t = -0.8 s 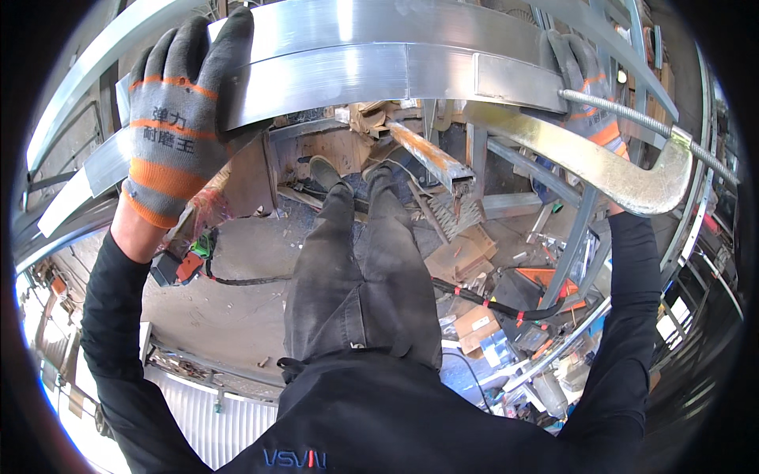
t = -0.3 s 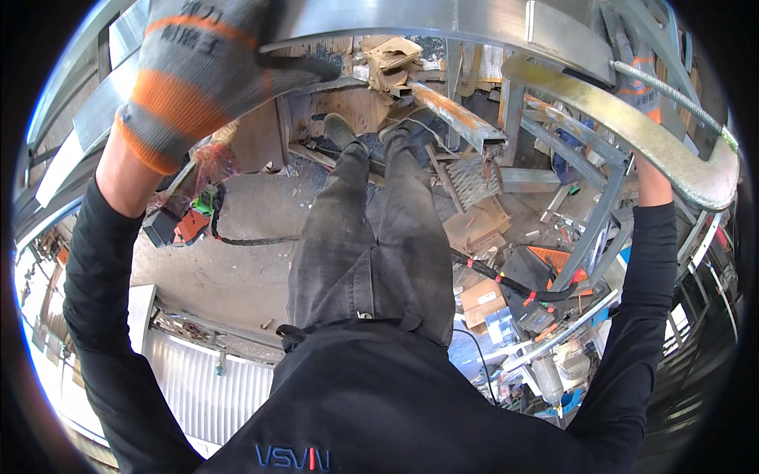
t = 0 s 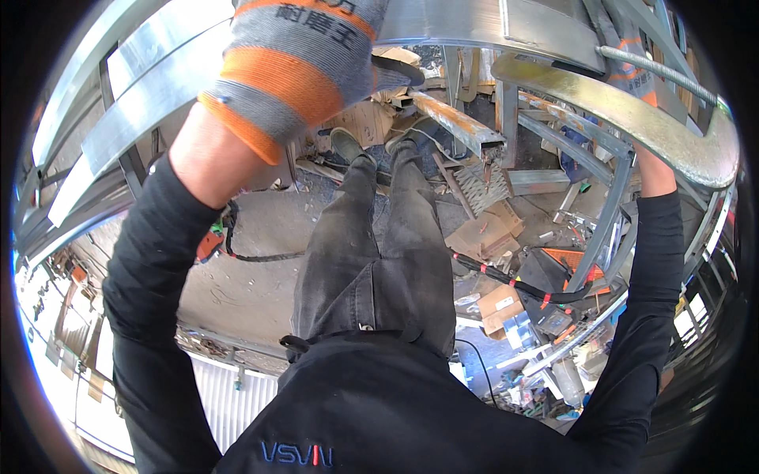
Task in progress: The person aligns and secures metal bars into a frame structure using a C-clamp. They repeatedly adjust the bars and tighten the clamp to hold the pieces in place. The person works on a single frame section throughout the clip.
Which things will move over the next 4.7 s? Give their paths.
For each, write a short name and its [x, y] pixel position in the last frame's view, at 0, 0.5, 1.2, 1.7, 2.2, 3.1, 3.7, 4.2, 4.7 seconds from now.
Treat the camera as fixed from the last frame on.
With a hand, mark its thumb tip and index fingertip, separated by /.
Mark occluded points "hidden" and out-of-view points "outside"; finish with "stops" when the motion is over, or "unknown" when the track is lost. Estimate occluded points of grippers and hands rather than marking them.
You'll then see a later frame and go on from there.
brass-colored C-clamp: [652, 124] [652, 124] [661, 148] [691, 149] [673, 134] [662, 127] [660, 118] stops
left hand: [339, 52]/outside [375, 41]/outside [383, 46]/outside [385, 49]/outside [392, 26]/outside [388, 36]/outside [391, 39]/outside [372, 40]/outside [240, 42]/[227, 2]
right hand: [580, 56]/[583, 11] [562, 48]/outside unknown

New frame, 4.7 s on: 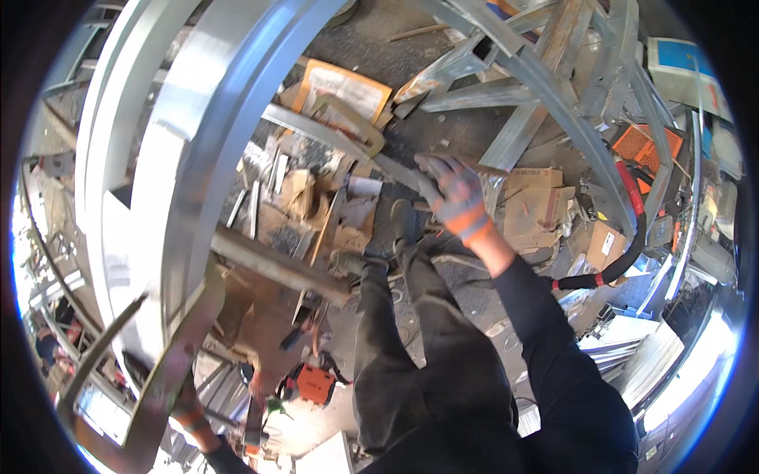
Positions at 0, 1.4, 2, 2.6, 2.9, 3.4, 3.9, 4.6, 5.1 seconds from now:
short curved aluminum bar: [178, 118] [149, 373] [150, 372] [147, 361] [149, 355] [145, 328] [152, 230] [135, 268] [147, 332]
left hand: [176, 362]/[153, 355] [184, 344]/[139, 325] [202, 351]/[155, 332] [212, 351]/[162, 331] [215, 358]/[164, 337] [190, 345]/[130, 331] [187, 357]/[145, 350] [164, 359]/[125, 350] [190, 345]/[130, 336]
right hand: [421, 180]/[427, 160] [197, 420]/[183, 415] [193, 418]/[177, 415] [194, 400]/[150, 398] [189, 389]/[163, 383] [276, 455]/[231, 438] [397, 191]/[410, 179] [375, 135]/[378, 118] [408, 148]/[406, 117]

